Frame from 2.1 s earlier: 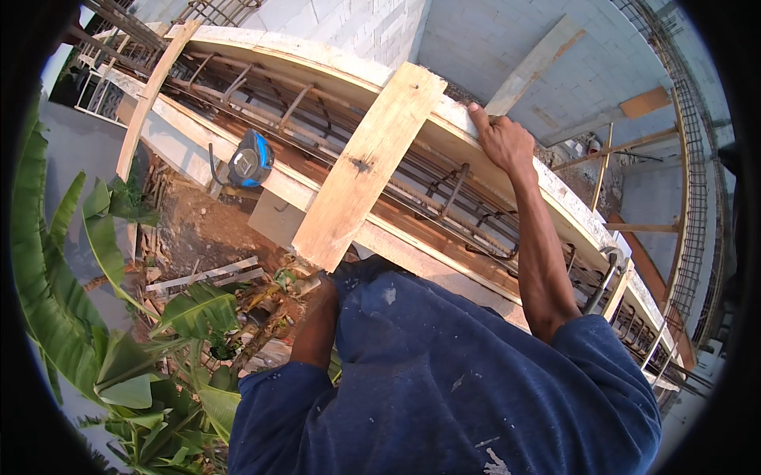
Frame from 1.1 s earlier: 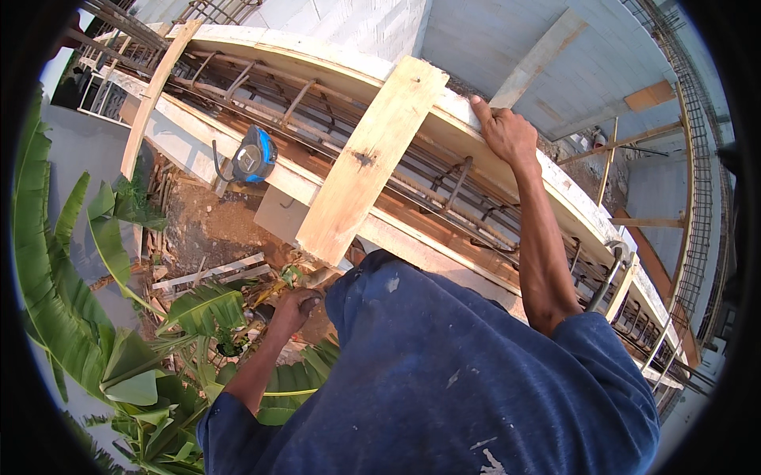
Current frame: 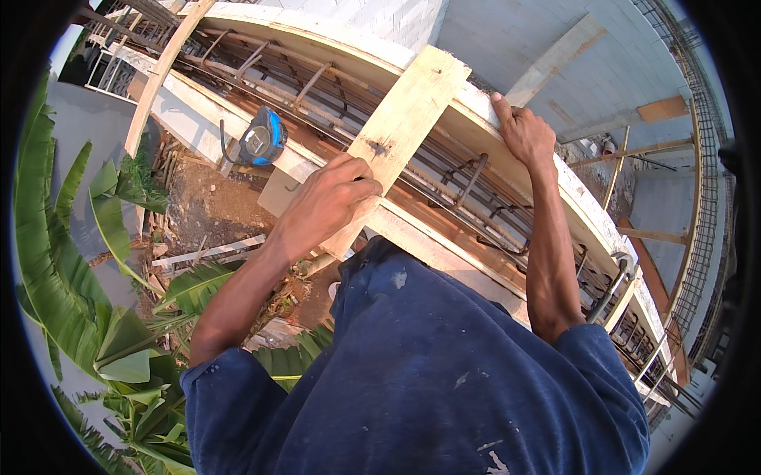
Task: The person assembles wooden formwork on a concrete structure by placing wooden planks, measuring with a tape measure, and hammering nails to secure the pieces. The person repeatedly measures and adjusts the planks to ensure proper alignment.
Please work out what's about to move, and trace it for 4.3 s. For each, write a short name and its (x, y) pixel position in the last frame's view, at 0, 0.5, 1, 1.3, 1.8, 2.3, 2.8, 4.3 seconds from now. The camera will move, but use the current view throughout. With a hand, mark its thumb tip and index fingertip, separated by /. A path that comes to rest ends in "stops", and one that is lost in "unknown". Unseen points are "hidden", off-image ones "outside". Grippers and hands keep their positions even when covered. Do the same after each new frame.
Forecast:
claw hammer: (612, 286) (612, 286) (612, 286) (612, 286) (599, 307) (609, 311) (509, 188) (386, 216)
steel nail: hidden hidden hidden hidden (289, 203) (334, 192) (341, 194) (348, 193)
left hand: (357, 196)/(375, 190) (361, 199)/(377, 191) (322, 185)/(333, 173) (315, 185)/(322, 173) (299, 207)/(298, 199) (342, 196)/(346, 192) (342, 194)/(351, 190) (341, 201)/(350, 189)
right hand: (494, 95)/(505, 120) (496, 95)/(509, 126) (494, 95)/(506, 120) (493, 95)/(504, 122) (627, 241)/(646, 253) (626, 282)/(618, 287) (519, 228)/(509, 230) (421, 248)/(432, 217)

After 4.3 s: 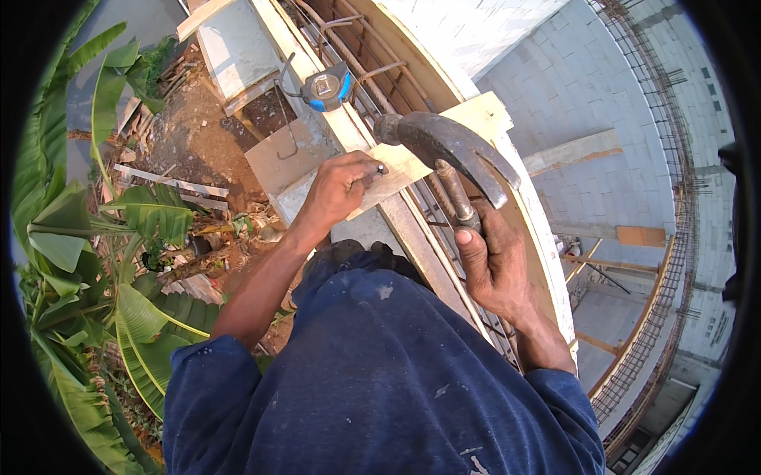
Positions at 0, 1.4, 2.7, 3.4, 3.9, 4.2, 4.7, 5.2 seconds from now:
blue and black tape measure: (327, 88) (333, 88) (256, 125) (316, 142) (399, 160) (462, 158) (441, 80) (445, 53)
claw hammer: (451, 184) (494, 190) (503, 222) (499, 243) (447, 197) (501, 232) (552, 158) (530, 130)
left hand: (364, 175)/(378, 168) (345, 114)/(336, 58) (237, 115)/(262, 109) (332, 159)/(310, 115) (388, 160)/(405, 128) (461, 151)/(472, 128) (457, 67)/(450, 57) (460, 38)/(455, 39)
right hand: (453, 226)/(459, 212) (492, 226)/(486, 244) (490, 247)/(485, 266) (484, 262)/(481, 283) (443, 241)/(439, 224) (477, 254)/(478, 254) (513, 157)/(505, 164) (496, 139)/(493, 145)

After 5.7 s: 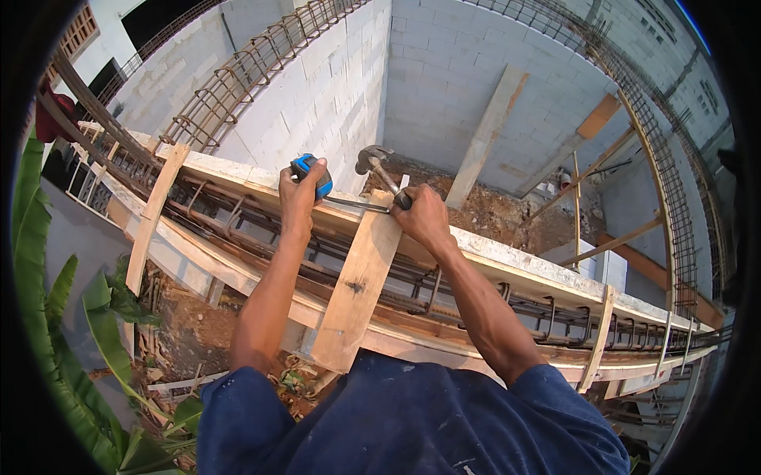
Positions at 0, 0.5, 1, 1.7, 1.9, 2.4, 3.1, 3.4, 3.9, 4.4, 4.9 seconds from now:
blue and black tape measure: (312, 175) (321, 242) (342, 260) stops
claw hammer: (389, 182) (405, 188) (494, 225) (556, 214) (537, 223) (522, 219) (497, 263) (497, 235) (481, 238) (425, 312) (485, 310)
left hand: (324, 163)/(309, 169) (312, 231)/(289, 232) (296, 268)/(297, 268) (502, 221)/(486, 209) (508, 231)/(488, 238) (503, 230)/(485, 239) (434, 230)/(428, 218) (381, 186)/(367, 179) (386, 193)/(351, 217) (392, 196)/(362, 214) (397, 191)/(374, 202)
right hand: (397, 203)/(404, 200) (398, 217)/(409, 215) (478, 244)/(486, 255) (545, 224)/(536, 238) (529, 237)/(531, 254) (519, 246)/(517, 249) (489, 288)/(491, 290) (490, 261)/(492, 267) (479, 260)/(489, 271) (432, 329)/(436, 318) (450, 344)/(445, 342)

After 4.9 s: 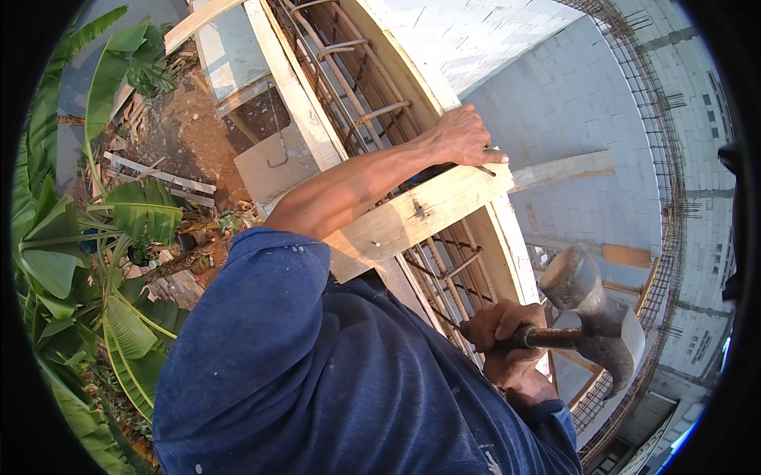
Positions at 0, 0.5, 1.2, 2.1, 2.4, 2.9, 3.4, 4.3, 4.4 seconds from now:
blue and black tape measure: (411, 182) (411, 182) (411, 182) (411, 182) (411, 182) (426, 178) (416, 169) (495, 173) (499, 172)
claw hammer: (553, 337) (582, 382) (619, 385) (533, 286) (509, 230) (481, 279) (497, 223) (448, 224) (448, 224)
left hand: (504, 165)/(471, 151) (502, 165)/(468, 150) (506, 163)/(471, 152) (408, 86)/(409, 78) (390, 156)/(388, 144) (411, 181)/(408, 171) (396, 171)/(404, 155) (501, 174)/(504, 169) (510, 172)/(509, 168)
right hand: (512, 346)/(486, 334) (501, 368)/(480, 334) (542, 367)/(523, 341) (516, 298)/(503, 287) (492, 236)/(482, 249) (467, 275)/(459, 292) (488, 239)/(486, 241) (505, 198)/(521, 192) (517, 190)/(525, 181)

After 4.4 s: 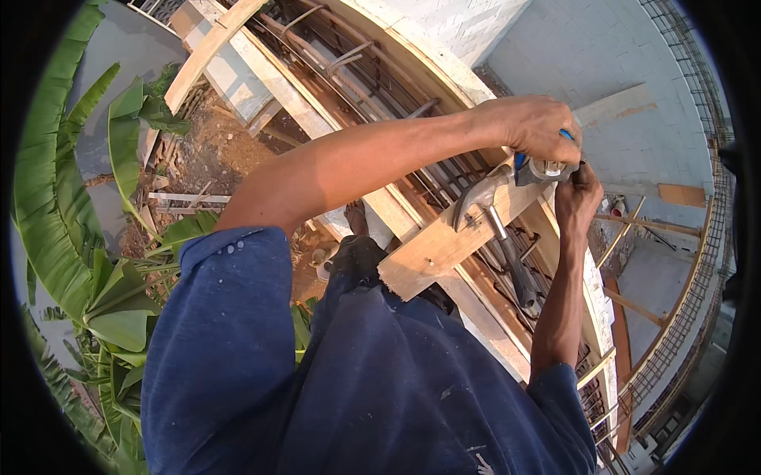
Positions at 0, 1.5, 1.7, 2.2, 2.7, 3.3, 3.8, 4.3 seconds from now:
blue and black tape measure: (546, 160) (251, 55) (228, 77) (181, 126) (180, 119) (194, 114) (196, 107) (198, 109)
left hand: (557, 163)/(555, 152) (260, 58)/(286, 40) (231, 75)/(243, 74) (191, 115)/(193, 121) (195, 102)/(198, 109) (204, 93)/(205, 97) (204, 87)/(207, 91) (206, 88)/(208, 89)
right hand: (567, 170)/(574, 158) (271, 62)/(283, 65) (256, 45)/(264, 50) outside/(278, 8) outside/(290, 5) outside outside/(305, 1) (293, 6)/(291, 13)

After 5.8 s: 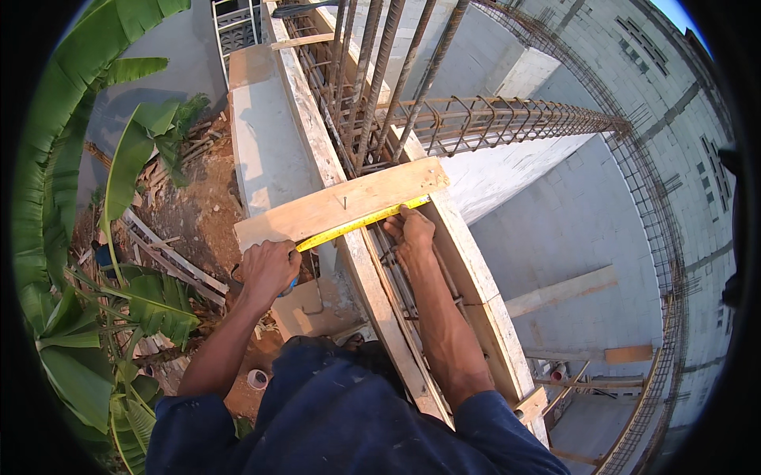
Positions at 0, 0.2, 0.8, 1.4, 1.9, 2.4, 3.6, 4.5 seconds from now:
blue and black tape measure: (287, 283) (295, 279) (312, 333) (491, 452) outside outside hidden hidden
left hand: (295, 253)/(288, 251) (301, 251)/(296, 247) (343, 286)/(354, 281) (514, 428)/(526, 417) (441, 431)/(452, 423) outside (456, 426)/(479, 411) (463, 434)/(461, 429)
right hand: (402, 206)/(396, 207) (402, 205)/(396, 207) (376, 294)/(381, 287) (494, 463)/(498, 435) outside outside (405, 454)/(401, 450) (491, 438)/(506, 431)

